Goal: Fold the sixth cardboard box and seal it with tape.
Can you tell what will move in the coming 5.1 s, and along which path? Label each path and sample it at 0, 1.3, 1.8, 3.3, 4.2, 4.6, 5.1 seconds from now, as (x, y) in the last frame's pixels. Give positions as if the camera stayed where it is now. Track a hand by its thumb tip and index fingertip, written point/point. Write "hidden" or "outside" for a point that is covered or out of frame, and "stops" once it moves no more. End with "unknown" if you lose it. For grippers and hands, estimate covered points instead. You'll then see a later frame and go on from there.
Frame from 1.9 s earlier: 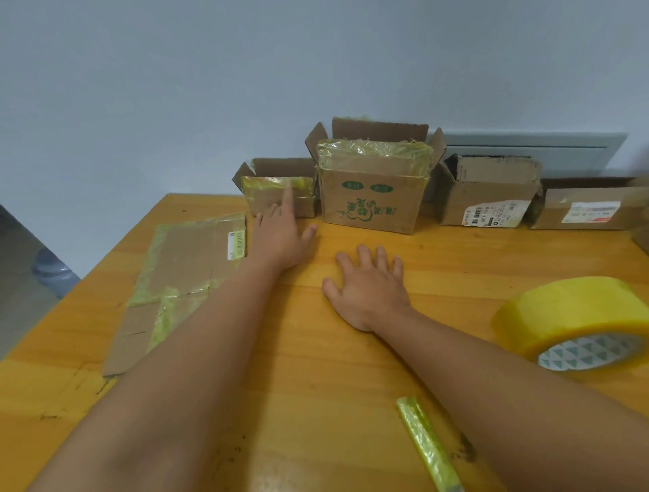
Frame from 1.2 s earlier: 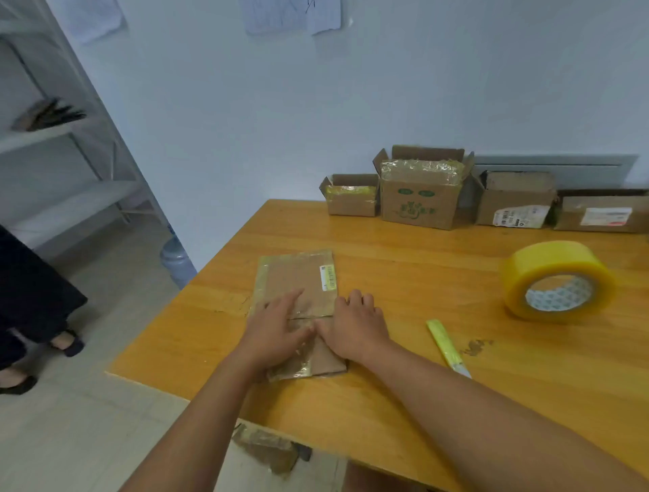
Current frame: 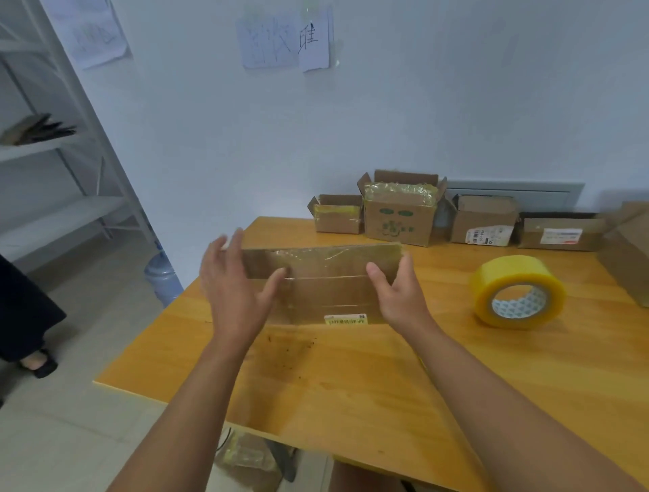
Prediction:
brown cardboard box with barcode label: (320, 285) (316, 293) (311, 293) (316, 303) (316, 300) (317, 306) (320, 293)
left hand: (281, 269)/(239, 232) (260, 294)/(255, 274) (273, 298)/(265, 273) (276, 285)/(271, 271) (281, 284)/(274, 264) (273, 294)/(272, 278) (285, 276)/(280, 262)
right hand: (369, 264)/(378, 261) (348, 292)/(379, 256) (350, 281)/(361, 250) (352, 277)/(352, 261) (343, 277)/(349, 257) (351, 287)/(355, 268) (343, 271)/(350, 252)

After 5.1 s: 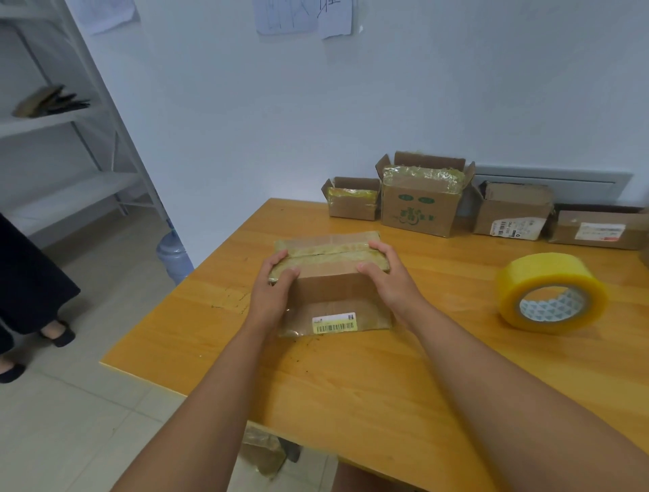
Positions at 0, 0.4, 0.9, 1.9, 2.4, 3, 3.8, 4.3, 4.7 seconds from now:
brown cardboard box with barcode label: (332, 283) (332, 292) (341, 297) (356, 305) (361, 303) (368, 300) (379, 291) (408, 304) (405, 302)
roll of yellowish packing tape: (551, 292) (551, 292) (551, 292) (551, 292) (553, 297) (535, 278) (578, 241) (492, 215) (470, 241)
left hand: (295, 265)/(290, 249) (301, 275)/(294, 263) (345, 291)/(335, 268) (391, 308)/(380, 278) (403, 311)/(383, 273) (408, 307)/(391, 270) (421, 297)/(400, 263) (380, 224)/(415, 272) (371, 253)/(379, 263)
right hand: (357, 262)/(365, 241) (356, 275)/(366, 258) (379, 281)/(393, 268) (497, 267)/(513, 237) (507, 274)/(531, 258) (485, 255)/(522, 251) (525, 207)/(575, 207) (459, 179)/(500, 190) (433, 218)/(464, 214)

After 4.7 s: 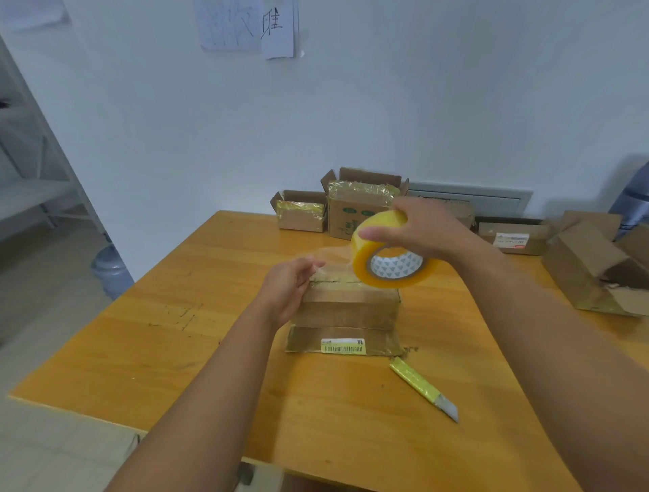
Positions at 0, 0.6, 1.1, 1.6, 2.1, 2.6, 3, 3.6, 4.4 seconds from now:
roll of yellowish packing tape: (393, 251) (381, 257) (372, 257) (358, 256) (361, 257) (360, 257) (361, 255) (393, 257) (383, 256)
left hand: (312, 264)/(319, 272) (296, 257)/(301, 269) (292, 258)/(286, 276) (284, 279)/(286, 287) (288, 276)/(282, 282) (290, 280)/(280, 277) (305, 283)/(301, 263) (314, 281)/(316, 265) (362, 298)/(333, 263)
right hand: (361, 230)/(390, 227) (390, 269)/(401, 248) (382, 264)/(396, 256) (369, 261)/(384, 250) (372, 263)/(387, 254) (372, 265)/(387, 255) (365, 271)/(388, 255) (407, 263)/(420, 248) (382, 272)/(406, 265)

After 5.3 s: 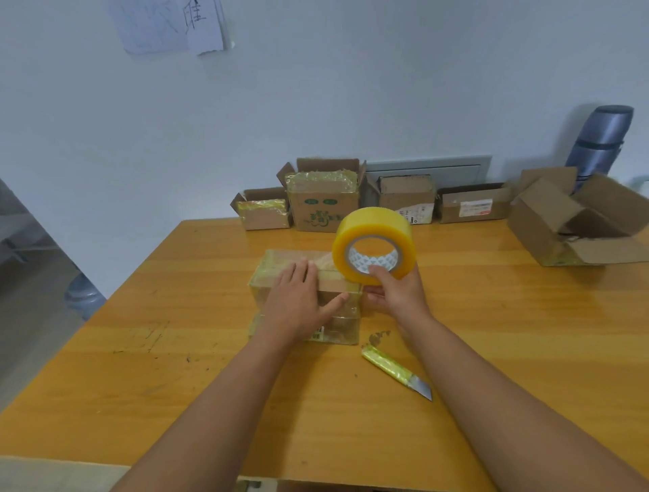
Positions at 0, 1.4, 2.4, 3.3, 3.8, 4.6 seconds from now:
brown cardboard box with barcode label: (307, 295) (305, 291) (299, 287) stops
roll of yellowish packing tape: (373, 246) (467, 287) (510, 286) stops
yellow utility knife: (396, 372) (396, 372) (396, 372) (378, 240) (390, 243) (380, 249)
left hand: (346, 293)/(311, 257) (361, 282)/(365, 262) (358, 287)/(349, 256) (353, 288)/(349, 269) (353, 284)/(350, 264) (349, 288)/(346, 271)
right hand: (368, 267)/(397, 256) (483, 288)/(496, 258) (401, 348)/(407, 325) (374, 232)/(380, 229) (382, 232)/(391, 223) (372, 249)/(383, 232)

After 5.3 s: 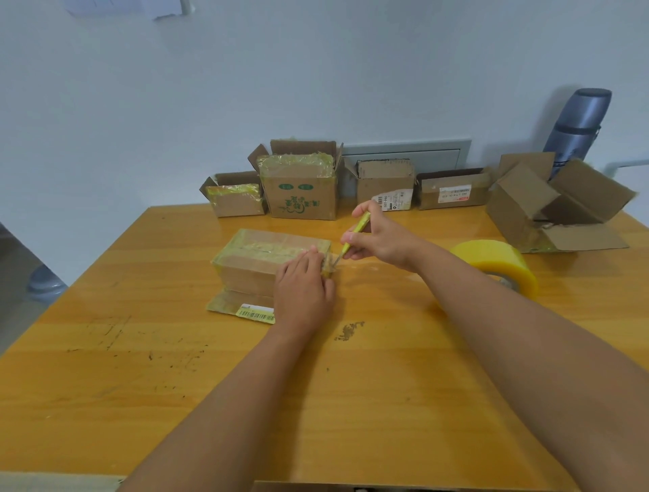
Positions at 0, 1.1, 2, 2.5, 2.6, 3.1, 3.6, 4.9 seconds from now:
brown cardboard box with barcode label: (269, 274) (269, 274) (269, 273) (268, 274) (264, 274) (259, 266) (259, 266) (257, 251)
yellow utility knife: (352, 237) (381, 270) (357, 348) stops
left hand: (324, 279)/(319, 258) (322, 277)/(322, 256) (322, 278)/(321, 250) (321, 274)/(319, 247) (316, 271)/(315, 243) (307, 272)/(309, 244) (307, 272)/(309, 245) (274, 280)/(285, 257)
right hand: (344, 236)/(351, 217) (386, 263)/(388, 256) (347, 250)/(355, 270) (358, 258)/(365, 264) (364, 258)/(372, 263) (345, 290)/(364, 284) (335, 279)/(361, 283) (289, 264)/(292, 275)

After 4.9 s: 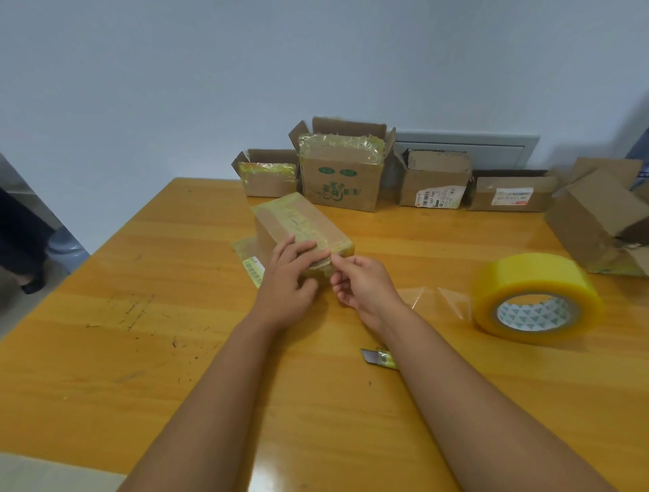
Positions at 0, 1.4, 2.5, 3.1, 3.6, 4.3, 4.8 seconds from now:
brown cardboard box with barcode label: (297, 240) (298, 238) (299, 237) (333, 250) (340, 245) stops
roll of yellowish packing tape: (535, 297) (535, 297) (535, 297) (515, 296) (489, 272) (422, 257) (427, 208)
left hand: (314, 275)/(326, 250) (317, 268)/(316, 249) (316, 262)/(319, 248) (336, 277)/(348, 259) (333, 272)/(350, 253) (351, 277)/(376, 259) (342, 250)/(365, 246)
right hand: (331, 258)/(333, 270) (330, 259)/(329, 254) (334, 257)/(331, 250) (489, 251)/(514, 264) (484, 234)/(512, 259) (394, 219)/(434, 244) (401, 139)/(472, 176)

